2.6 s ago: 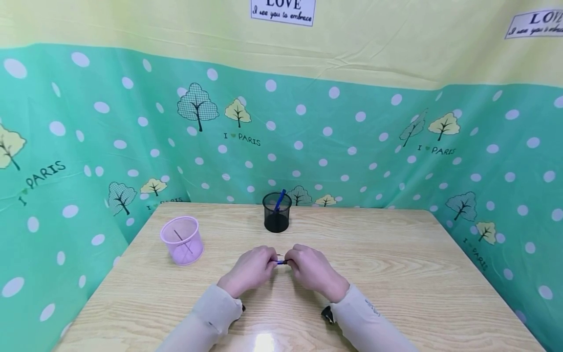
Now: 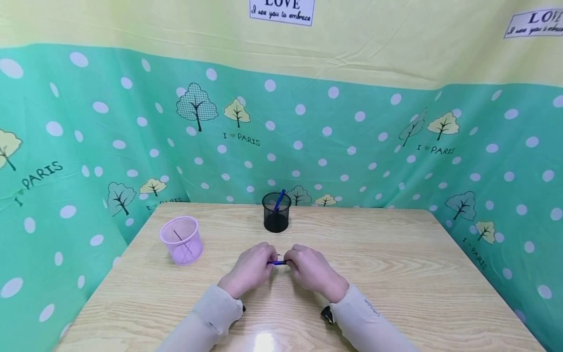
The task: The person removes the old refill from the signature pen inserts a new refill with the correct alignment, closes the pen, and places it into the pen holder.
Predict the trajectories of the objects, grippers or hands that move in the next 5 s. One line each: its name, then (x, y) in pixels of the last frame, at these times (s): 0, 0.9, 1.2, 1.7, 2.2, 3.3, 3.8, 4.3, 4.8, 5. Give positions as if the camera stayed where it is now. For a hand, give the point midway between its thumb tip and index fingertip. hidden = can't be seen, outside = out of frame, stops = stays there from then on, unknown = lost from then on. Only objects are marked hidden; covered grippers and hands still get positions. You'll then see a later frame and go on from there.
blue pen with black grip: (279, 263) (279, 264) (279, 264) (280, 264) (279, 264) (277, 262) (275, 257) (274, 255) stops
left hand: (271, 266) (268, 268) (271, 267) (271, 267) (271, 268) (265, 264) (267, 259) (266, 255) stops

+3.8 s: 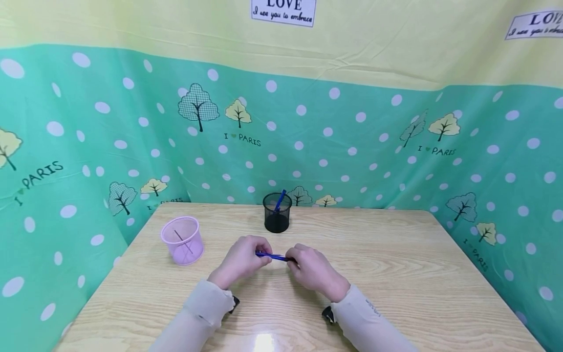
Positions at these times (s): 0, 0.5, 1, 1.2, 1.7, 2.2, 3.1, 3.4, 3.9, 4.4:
blue pen with black grip: (276, 257) (275, 255) (275, 253) (275, 252) (274, 250) (274, 249) (269, 247) (264, 245) (256, 236) (252, 227)
left hand: (267, 260) (267, 255) (267, 252) (267, 251) (268, 249) (268, 247) (262, 242) (257, 240) (248, 231) (244, 223)
right hand: (284, 263) (283, 263) (283, 263) (283, 263) (282, 263) (282, 264) (285, 256) (289, 247) (291, 233) (286, 222)

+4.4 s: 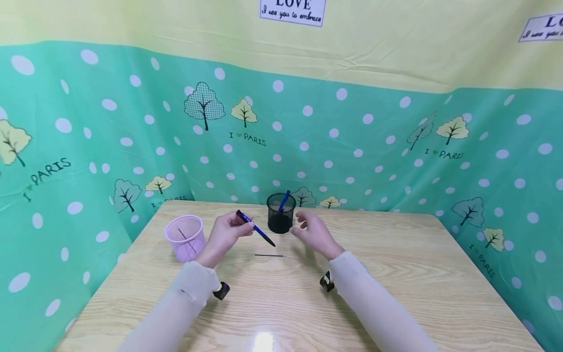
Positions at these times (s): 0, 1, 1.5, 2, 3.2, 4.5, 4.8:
blue pen with black grip: (256, 228) (251, 219) (251, 218) (252, 218) (252, 208) (262, 194) (266, 196)
left hand: (248, 223) (243, 214) (242, 213) (243, 213) (241, 203) (247, 185) (250, 186)
right hand: (290, 223) (285, 213) (282, 212) stops

